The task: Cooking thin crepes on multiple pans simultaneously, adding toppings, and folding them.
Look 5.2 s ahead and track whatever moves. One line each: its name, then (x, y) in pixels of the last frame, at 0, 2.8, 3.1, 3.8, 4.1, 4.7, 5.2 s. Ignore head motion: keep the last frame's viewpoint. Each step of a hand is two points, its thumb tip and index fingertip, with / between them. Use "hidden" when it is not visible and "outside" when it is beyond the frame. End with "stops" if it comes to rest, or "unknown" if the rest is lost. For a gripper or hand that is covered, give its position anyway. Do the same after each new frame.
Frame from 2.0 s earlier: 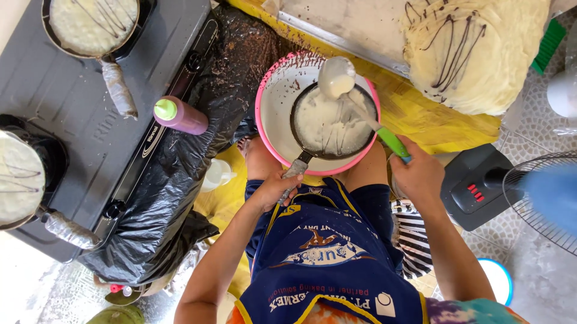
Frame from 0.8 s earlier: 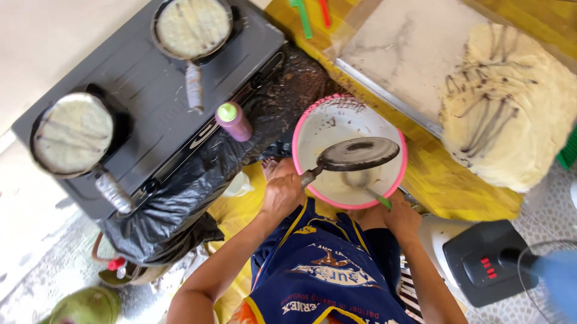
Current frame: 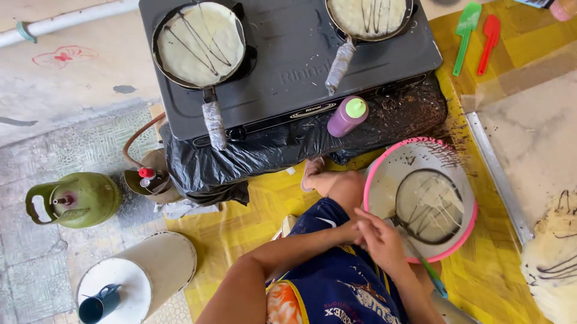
black frying pan with wrapped handle: (428, 207) (202, 49) stops
black frying pan with wrapped handle: (199, 45) outside outside (419, 94) (301, 94) (361, 166) (427, 210)
purple squeeze bottle with green cap: (347, 116) (347, 116) (347, 116) (347, 116) (347, 116) (435, 199) (451, 247)
left hand: (382, 235)/(372, 235) (260, 170)/(248, 171) (284, 214)/(273, 209) (423, 226)/(420, 190) (312, 197)/(309, 192) (324, 223)/(315, 230) (375, 245)/(363, 248)
right hand: (361, 222)/(357, 209) outside outside (438, 195)/(400, 197) (352, 156)/(358, 153) (414, 200)/(442, 177) (448, 261)/(466, 242)

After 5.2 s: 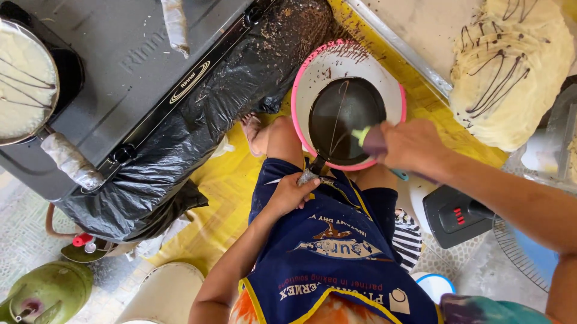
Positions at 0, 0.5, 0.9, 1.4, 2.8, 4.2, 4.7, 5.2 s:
black frying pan with wrapped handle: (347, 121) (278, 85) (175, 86) (329, 98) (457, 194) (348, 85) (449, 216) (468, 238)
purple squeeze bottle with green cap: (380, 144) (375, 79) (258, 44) stops
red spatula: outside outside outside outside outside outside (473, 258) (451, 284)
left hand: (318, 181)/(312, 189) (272, 174)/(269, 183) (215, 188)/(216, 193) (303, 186)/(295, 189) (397, 219)/(386, 215) (315, 132)/(313, 147) (397, 210)/(382, 222) (413, 225)/(396, 237)
right hand: (381, 159)/(389, 133) (361, 78)/(384, 54) (246, 61)/(268, 21) (435, 113)/(430, 114) (462, 224)/(449, 217) outside (460, 270)/(464, 268) (436, 289)/(434, 288)

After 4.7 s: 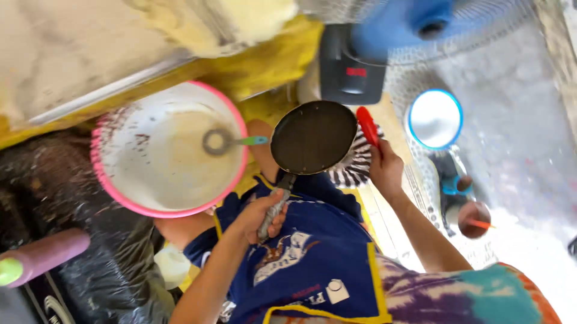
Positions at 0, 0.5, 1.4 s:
black frying pan with wrapped handle: (314, 137) (338, 141) (135, 240)
red spatula: (370, 133) (401, 146) hidden
left hand: (278, 190)/(282, 211) (291, 195)/(295, 216) (206, 280)/(212, 286)
right hand: (377, 147)/(379, 140) (396, 158)/(396, 156) (55, 116)/(45, 102)

